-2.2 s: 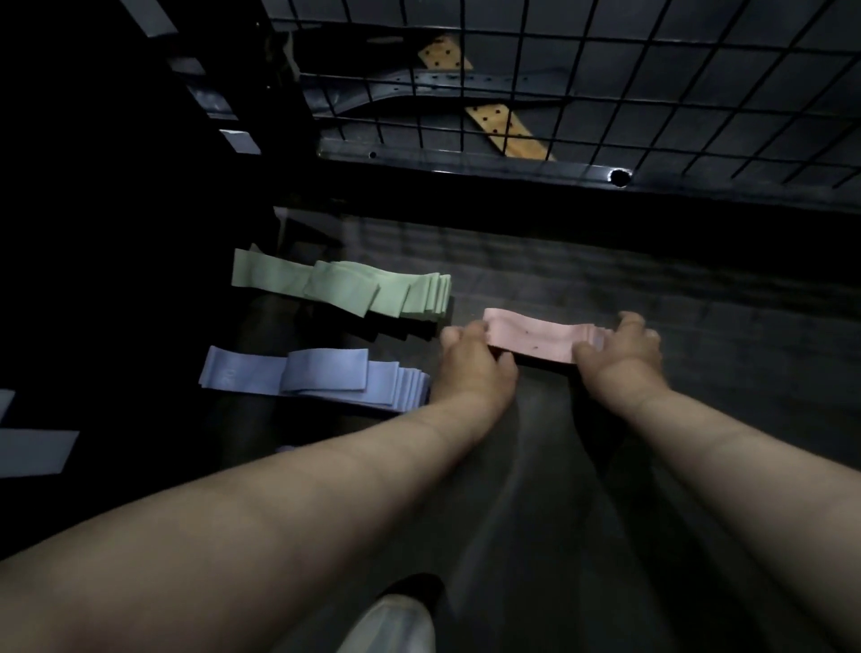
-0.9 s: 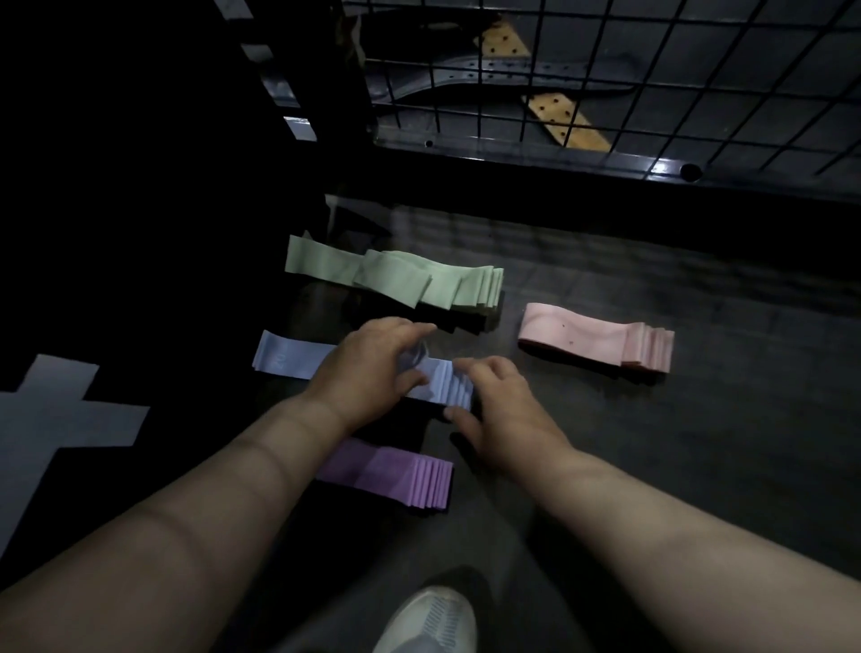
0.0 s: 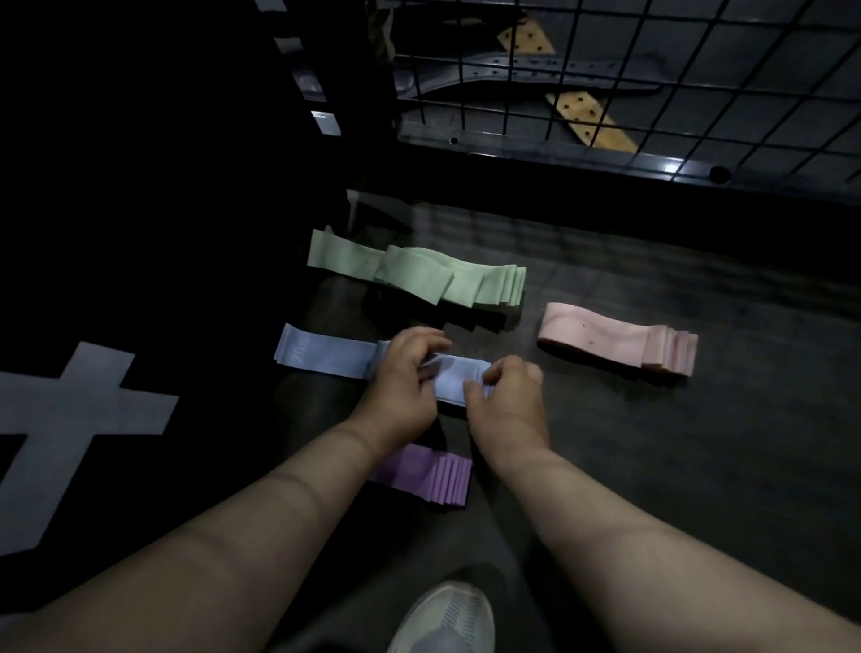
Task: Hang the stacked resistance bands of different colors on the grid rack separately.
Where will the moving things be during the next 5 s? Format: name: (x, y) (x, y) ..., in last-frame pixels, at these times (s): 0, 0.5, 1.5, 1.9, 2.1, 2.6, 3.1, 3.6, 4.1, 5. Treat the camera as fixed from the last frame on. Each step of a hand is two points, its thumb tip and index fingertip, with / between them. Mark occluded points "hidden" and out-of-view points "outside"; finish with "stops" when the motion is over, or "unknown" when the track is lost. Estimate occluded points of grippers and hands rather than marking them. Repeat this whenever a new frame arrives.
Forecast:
stack of blue resistance bands: (430, 373) (406, 366) (439, 366) (440, 366) (441, 368) (440, 374) (441, 385) (445, 395) (475, 378) (732, 238)
left hand: (421, 375)/(446, 347) (317, 348)/(308, 376) (435, 389)/(431, 387) (438, 393)/(437, 389) (440, 404)/(440, 395) (386, 398)/(403, 338) (381, 406)/(409, 354) (417, 426)/(431, 379) (459, 394)/(460, 347) (758, 212)/(696, 110)
right hand: (470, 379)/(484, 375) (476, 378)/(489, 374) (476, 380)/(492, 382) (480, 378)/(493, 380) (463, 366)/(493, 380) (461, 379)/(502, 365) (461, 406)/(489, 374) (467, 416)/(472, 372) (476, 373)/(458, 336) (823, 121)/(654, 203)

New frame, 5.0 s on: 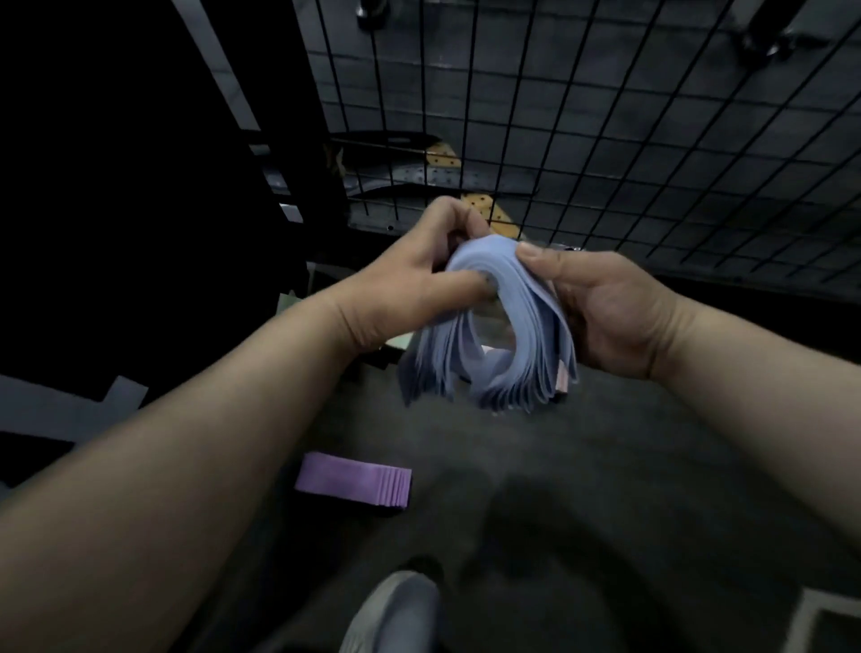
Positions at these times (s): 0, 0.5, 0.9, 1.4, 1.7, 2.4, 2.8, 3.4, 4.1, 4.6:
stack of blue resistance bands: (495, 296) outside hidden hidden hidden hidden hidden hidden hidden hidden

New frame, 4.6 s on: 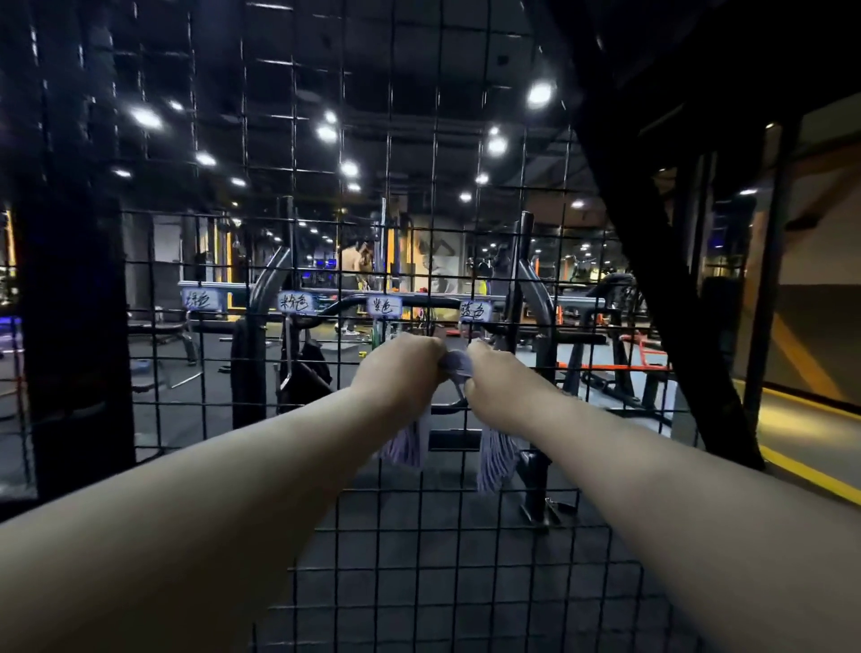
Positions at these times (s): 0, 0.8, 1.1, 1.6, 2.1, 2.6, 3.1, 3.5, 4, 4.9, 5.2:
stack of blue resistance bands: (455, 386) (464, 395) (467, 397) (470, 400) (468, 404) (466, 413) (466, 419) (466, 418) (460, 420) (450, 431) (450, 431)
left hand: (451, 361)/(442, 365) (454, 367)/(450, 374) (465, 375)/(455, 383) (463, 376)/(462, 374) (453, 414)/(452, 389) (457, 456)/(452, 421) (455, 467)/(454, 438) (453, 478)/(457, 430) (459, 482)/(450, 465) (425, 560)/(415, 560) outside
right hand: (470, 374)/(469, 374) (473, 385)/(468, 361) (474, 381)/(467, 382) (476, 389)/(474, 382) (475, 419)/(479, 381) (464, 446)/(484, 400) (469, 467)/(480, 442) (474, 469)/(480, 449) (465, 469)/(476, 467) (459, 550)/(495, 570) outside

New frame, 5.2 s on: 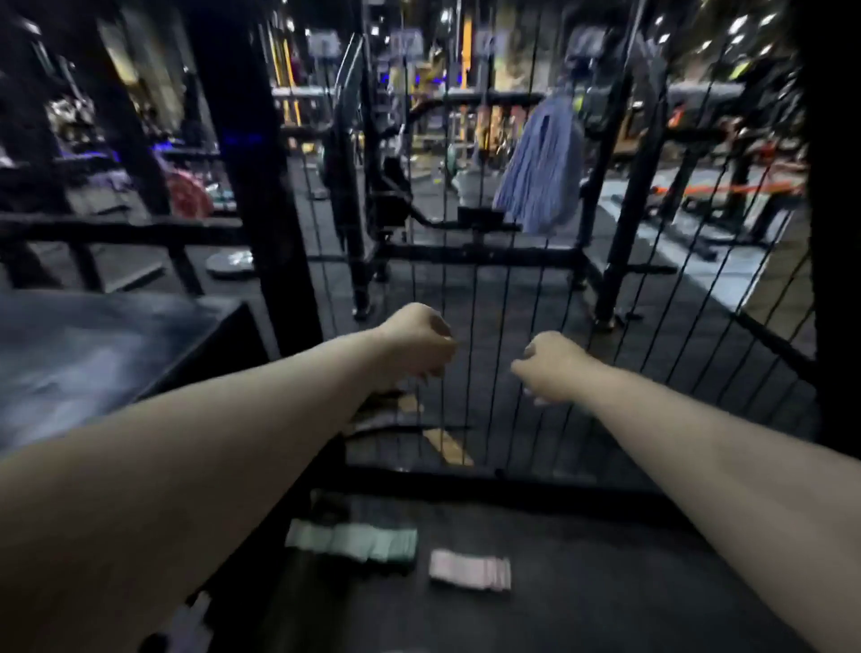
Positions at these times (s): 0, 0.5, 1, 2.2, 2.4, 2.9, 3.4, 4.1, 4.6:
stack of green resistance bands: (359, 541) (359, 541) (359, 541) (386, 540) (382, 542) (369, 541) (370, 543) (387, 536) (387, 542)
left hand: (450, 346)/(449, 355) (330, 547)/(341, 550) (343, 555)/(342, 524) (389, 548)/(391, 520) (393, 549)/(388, 525) (305, 524)/(306, 538) (310, 521)/(306, 533) (386, 544)/(388, 540) (379, 563)/(381, 515)
right hand: (509, 364)/(522, 369) (438, 550)/(442, 555) (378, 573)/(386, 552) (392, 535)/(400, 527) (402, 536)/(404, 530) (402, 538)/(405, 533) (402, 538)/(405, 533) (405, 547)/(408, 536) (401, 545)/(416, 535)

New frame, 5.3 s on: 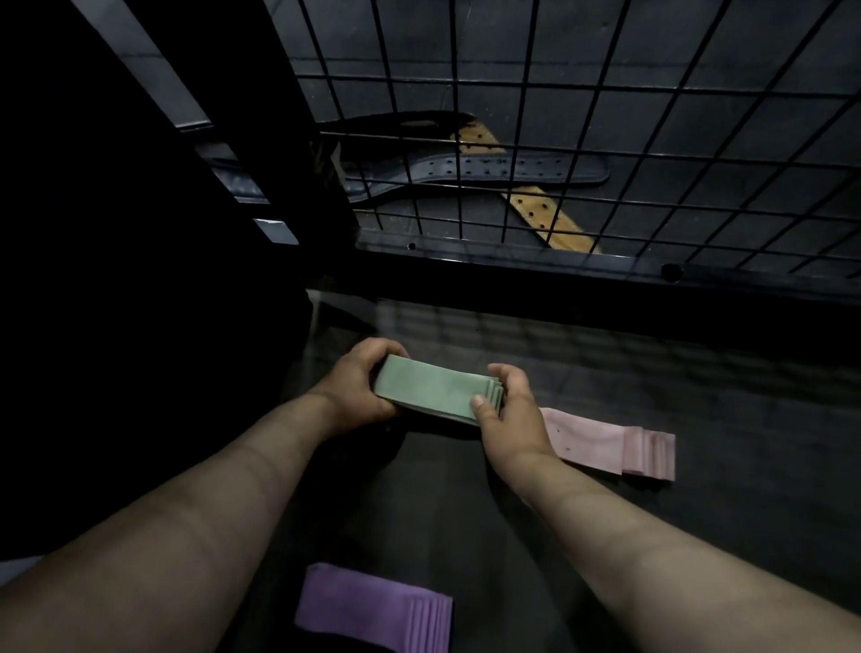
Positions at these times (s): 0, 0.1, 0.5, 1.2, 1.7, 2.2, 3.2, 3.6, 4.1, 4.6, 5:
stack of green resistance bands: (436, 389) (437, 390) (441, 390) (443, 370) (441, 369) (429, 301) hidden hidden hidden hidden hidden
left hand: (403, 412)/(409, 363) (399, 413)/(408, 367) (427, 424)/(426, 374) (446, 412)/(448, 357) (439, 397)/(441, 337) (435, 335)/(429, 230) unknown
right hand: (477, 397)/(486, 367) (479, 399)/(481, 367) (477, 401)/(475, 367) (448, 404)/(440, 348) (437, 407)/(434, 332) (418, 309)/(419, 250) unknown

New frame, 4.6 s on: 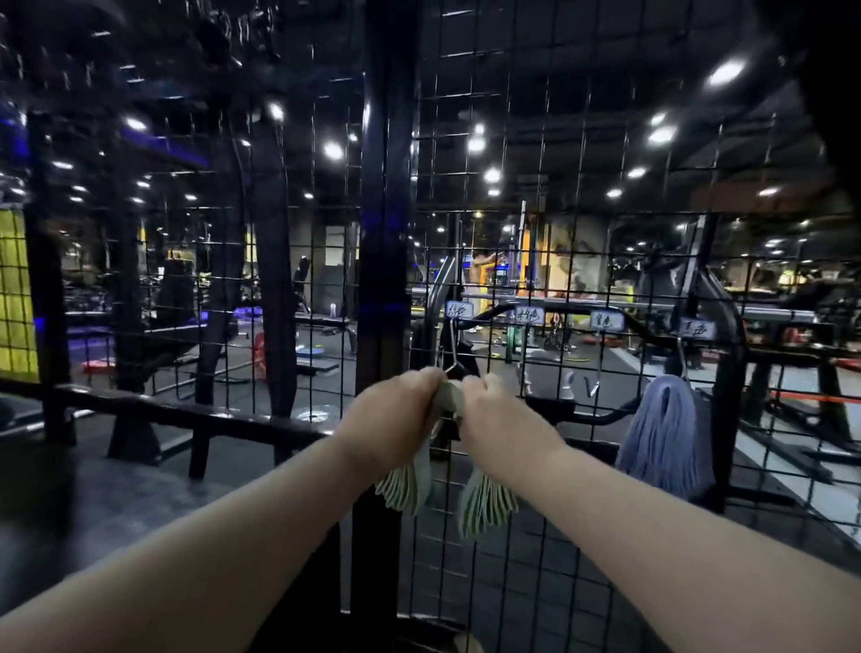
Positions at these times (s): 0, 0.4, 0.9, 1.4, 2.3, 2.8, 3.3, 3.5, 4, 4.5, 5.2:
stack of green resistance bands: (448, 417) (438, 373) (443, 356) (447, 367) (441, 373) (440, 379) (443, 380) (445, 382) (444, 389) stops
left hand: (442, 395)/(445, 385) (430, 354)/(433, 345) (429, 344)/(434, 340) (441, 355)/(438, 355) (428, 373)/(439, 367) (428, 392)/(438, 359) (428, 423)/(436, 387) (430, 424)/(436, 385) (436, 425)/(434, 397) (432, 432)/(429, 422) (431, 425)/(421, 425)
right hand: (473, 414)/(464, 397) (467, 364)/(456, 356) (467, 349)/(458, 340) (463, 364)/(463, 350) (451, 372)/(456, 362) (445, 395)/(464, 353) (456, 412)/(470, 371) (454, 414)/(471, 374) (448, 429)/(463, 404) (450, 450)/(460, 429) (468, 448)/(464, 429)

